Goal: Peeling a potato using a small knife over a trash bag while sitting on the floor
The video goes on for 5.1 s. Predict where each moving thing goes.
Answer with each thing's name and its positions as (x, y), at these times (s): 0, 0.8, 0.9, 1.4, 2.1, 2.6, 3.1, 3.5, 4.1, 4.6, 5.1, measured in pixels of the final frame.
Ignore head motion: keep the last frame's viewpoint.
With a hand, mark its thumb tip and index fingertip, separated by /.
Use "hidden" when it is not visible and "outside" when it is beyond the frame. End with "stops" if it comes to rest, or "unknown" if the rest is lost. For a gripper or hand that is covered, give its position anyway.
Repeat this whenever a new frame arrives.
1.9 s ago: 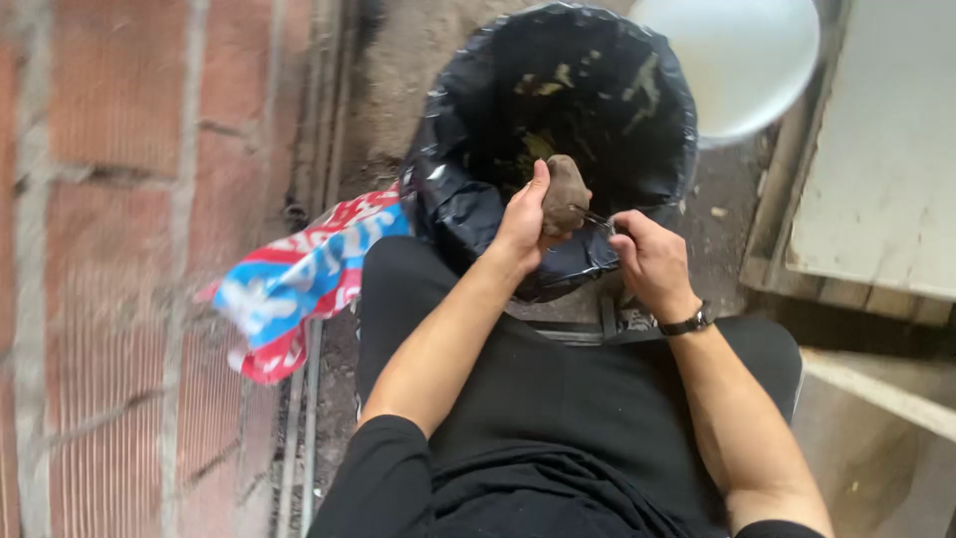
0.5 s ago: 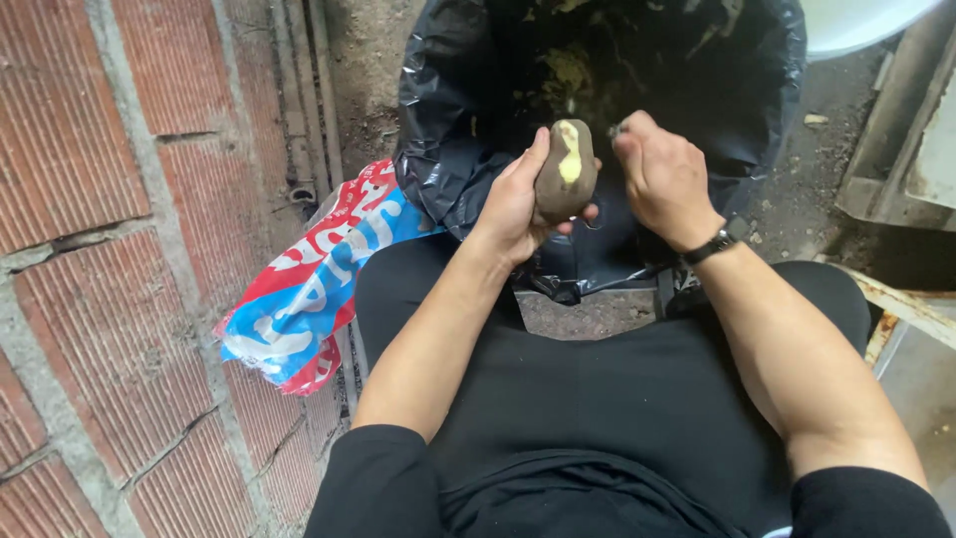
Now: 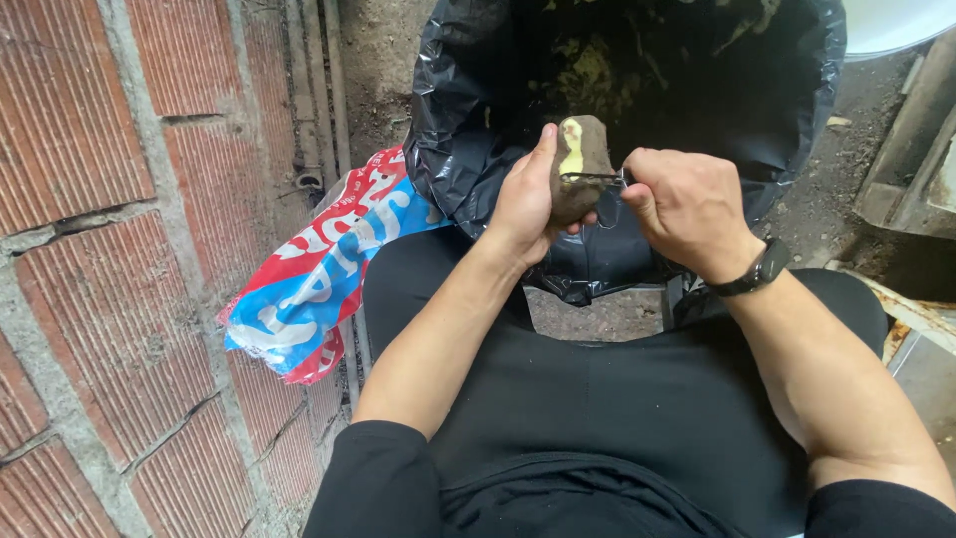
potato: (578, 167) (574, 181) (571, 182) (571, 169) (609, 196) (575, 173) (574, 161) (571, 172) (557, 155) (588, 179) (565, 164)
small metal peeling knife: (615, 178) (608, 158) (609, 151) (630, 170) (623, 175) (619, 178) (665, 127) (616, 155) (616, 159) (605, 118) (599, 175)
left hand: (549, 125)/(584, 159) (555, 142)/(575, 170) (555, 142)/(574, 171) (538, 121)/(583, 152) (588, 142)/(613, 186) (547, 129)/(579, 164) (537, 112)/(578, 131) (539, 129)/(570, 151) (531, 106)/(561, 133) (552, 126)/(589, 156) (526, 120)/(566, 140)
right hand: (620, 197)/(643, 188) (610, 169)/(633, 169) (612, 157)/(630, 166) (633, 181)/(627, 156) (624, 163)/(641, 162) (624, 186)/(644, 190) (673, 129)/(669, 145) (619, 165)/(645, 171) (622, 169)/(634, 172) (606, 130)/(630, 142) (596, 191)/(622, 183)

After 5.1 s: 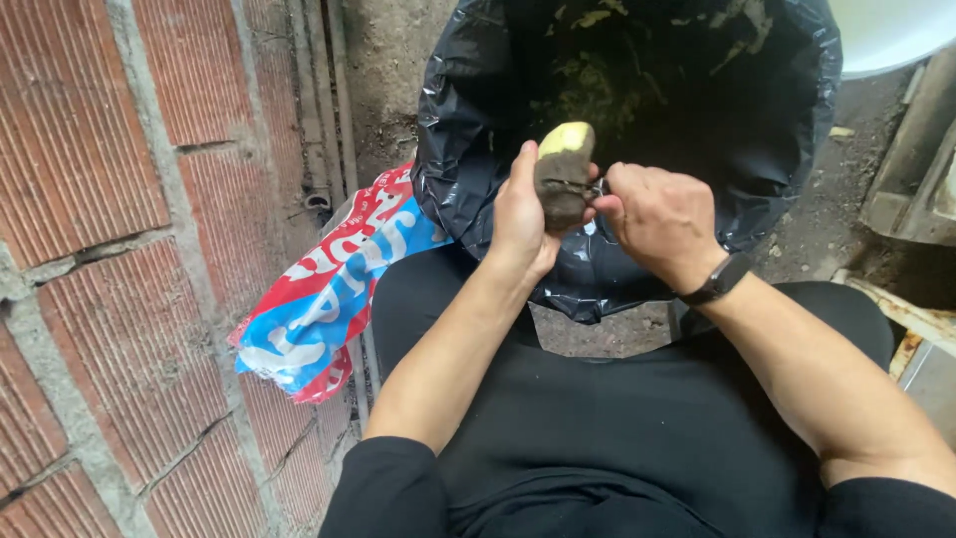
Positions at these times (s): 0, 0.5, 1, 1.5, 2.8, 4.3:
potato: (563, 176) (586, 195) (570, 190) (566, 169) (568, 185) (582, 173)
small metal peeling knife: (596, 187) (626, 135) (623, 156) (600, 177) (605, 156) (639, 131)
left hand: (524, 135)/(563, 154) (553, 145)/(600, 177) (540, 153)/(573, 168) (533, 128)/(564, 157) (536, 144)/(572, 174) (551, 137)/(599, 158)
right hand: (593, 202)/(619, 194) (630, 137)/(658, 158) (626, 159)/(654, 169) (596, 198)/(626, 190) (613, 150)/(636, 164) (638, 133)/(661, 152)

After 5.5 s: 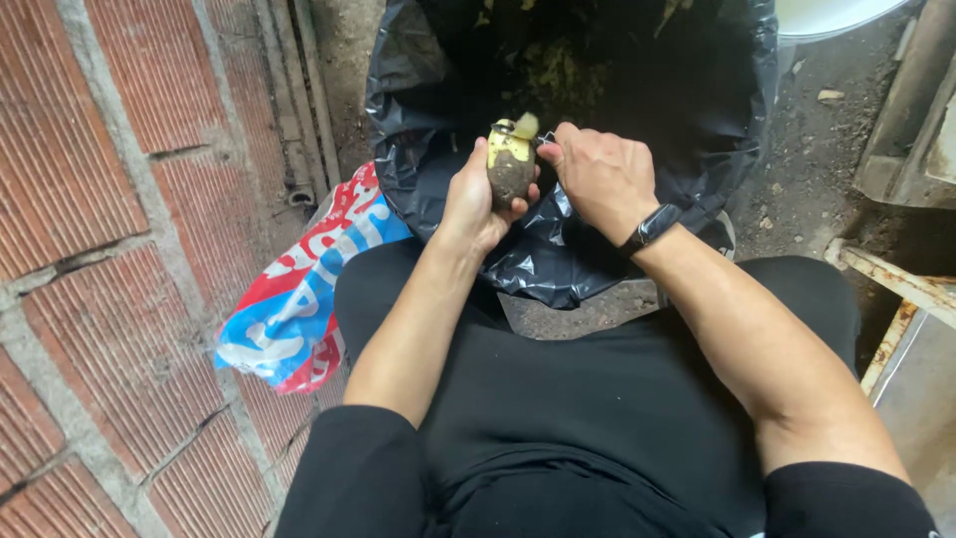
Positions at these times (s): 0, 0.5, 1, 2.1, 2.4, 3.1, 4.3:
potato: (509, 164) (521, 167) (523, 170) (525, 141) (520, 146) (520, 145) (526, 166)
small metal peeling knife: (542, 139) (556, 153) (596, 92) (583, 158) (568, 164) (545, 182) (594, 95)
left hand: (474, 135)/(512, 153) (482, 140)/(518, 143) (481, 140)/(530, 135) (489, 111)/(535, 119) (483, 114)/(528, 119) (483, 118)/(522, 114) (491, 125)/(540, 155)
right hand: (546, 143)/(574, 154) (551, 163)/(572, 158) (603, 101)/(622, 115) (587, 169)/(598, 148) (572, 175)/(582, 155) (557, 197)/(557, 179) (598, 107)/(621, 116)

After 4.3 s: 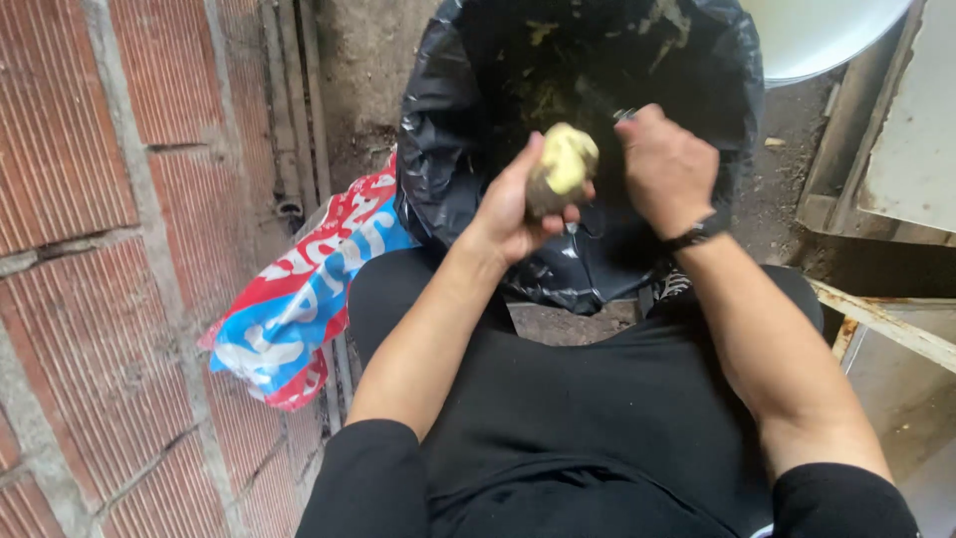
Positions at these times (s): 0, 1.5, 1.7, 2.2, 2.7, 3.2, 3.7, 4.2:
potato: (560, 169) (546, 142) (565, 160) (559, 151) (545, 155) (548, 169) (552, 183) (551, 180)
small metal peeling knife: (620, 115) (604, 151) (617, 118) (618, 118) (588, 170) (587, 183) (607, 154) (598, 168)
left hand: (534, 126)/(572, 161) (511, 110)/(527, 128) (541, 113)/(568, 138) (539, 111)/(562, 117) (588, 192)/(543, 114) (580, 206)/(545, 144) (582, 220)/(547, 166) (580, 218)/(545, 173)
right hand: (622, 126)/(641, 137) (604, 160)/(621, 167) (621, 131)/(641, 143) (626, 137)/(630, 144) (594, 184)/(609, 168) (582, 199)/(616, 196) (609, 165)/(637, 171) (595, 180)/(628, 185)

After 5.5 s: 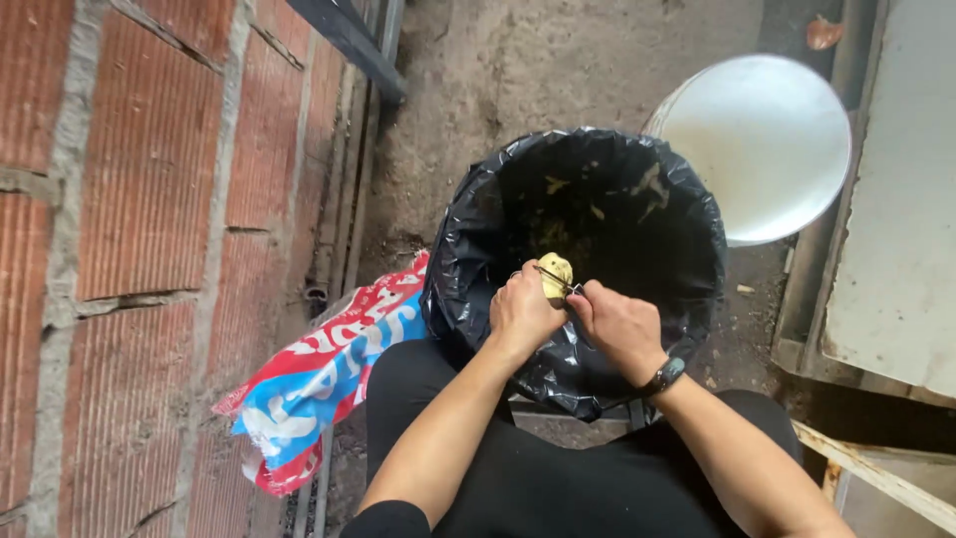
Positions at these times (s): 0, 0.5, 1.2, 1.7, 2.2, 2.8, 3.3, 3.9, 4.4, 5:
potato: (554, 279) (564, 275) (569, 261) (572, 288) (550, 286) (568, 314) (555, 306) (546, 291) (551, 300) (552, 299)
small metal peeling knife: (574, 290) (617, 255) (669, 277) (613, 279) (584, 306) (586, 294) (588, 285) (575, 295) (596, 276) (582, 291)
left hand: (566, 309)/(536, 276) (587, 307)/(555, 265) (585, 290)/(553, 238) (569, 272)/(570, 252) (527, 247)/(556, 252) (552, 272)/(573, 303) (532, 260)/(559, 289) (525, 253)/(549, 274) (536, 259)/(559, 284) (532, 269)/(554, 290)
right hand: (573, 300)/(596, 308) (621, 268)/(632, 285) (684, 286)/(650, 312) (615, 285)/(612, 301) (586, 322)/(599, 314) (591, 290)/(605, 299) (587, 291)/(612, 300) (572, 310)/(596, 305) (594, 287)/(615, 294) (573, 299)/(597, 290)

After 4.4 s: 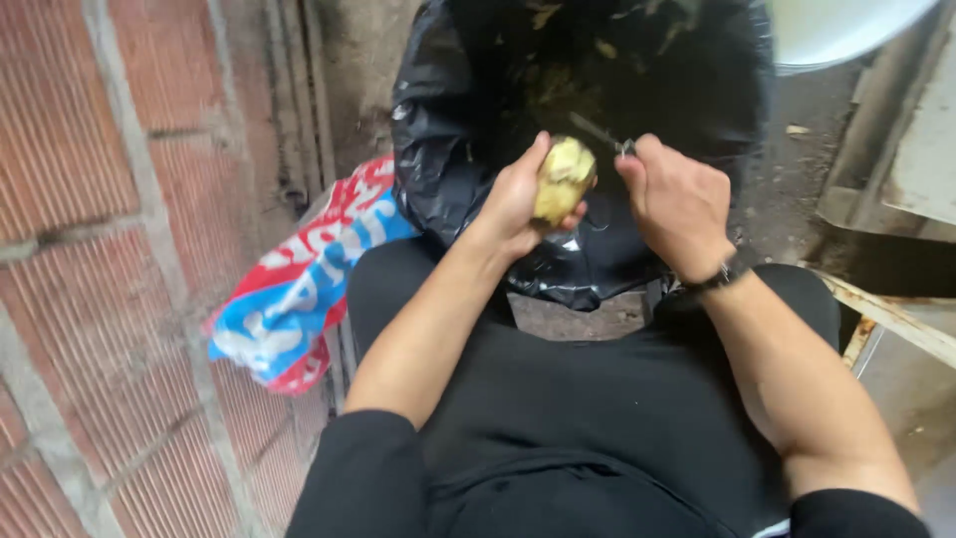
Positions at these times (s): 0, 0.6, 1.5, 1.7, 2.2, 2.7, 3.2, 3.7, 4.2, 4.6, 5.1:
potato: (562, 181) (565, 178) (563, 182) (571, 181) (569, 172) (555, 166) (561, 177) (555, 163) (553, 175) (554, 174) (544, 169)
small metal peeling knife: (620, 146) (601, 168) (611, 160) (627, 142) (634, 137) (589, 179) (598, 154) (598, 151) (609, 153) (602, 159) (613, 142)
left hand: (543, 129)/(572, 160) (539, 140)/(567, 166) (544, 134)/(567, 157) (547, 129)/(581, 156) (541, 123)/(578, 148) (532, 118)/(568, 150) (539, 131)/(559, 139) (585, 199)/(556, 123) (581, 201)/(560, 147) (584, 209)/(564, 142) (570, 202)/(557, 135)
right hand: (617, 163)/(644, 169) (589, 179)/(621, 164) (605, 173)/(635, 181) (632, 149)/(642, 166) (636, 149)/(647, 167) (592, 198)/(610, 200) (597, 159)/(613, 178) (604, 160)/(619, 175) (606, 165)/(636, 175) (607, 165)/(619, 186) (610, 153)/(636, 174)

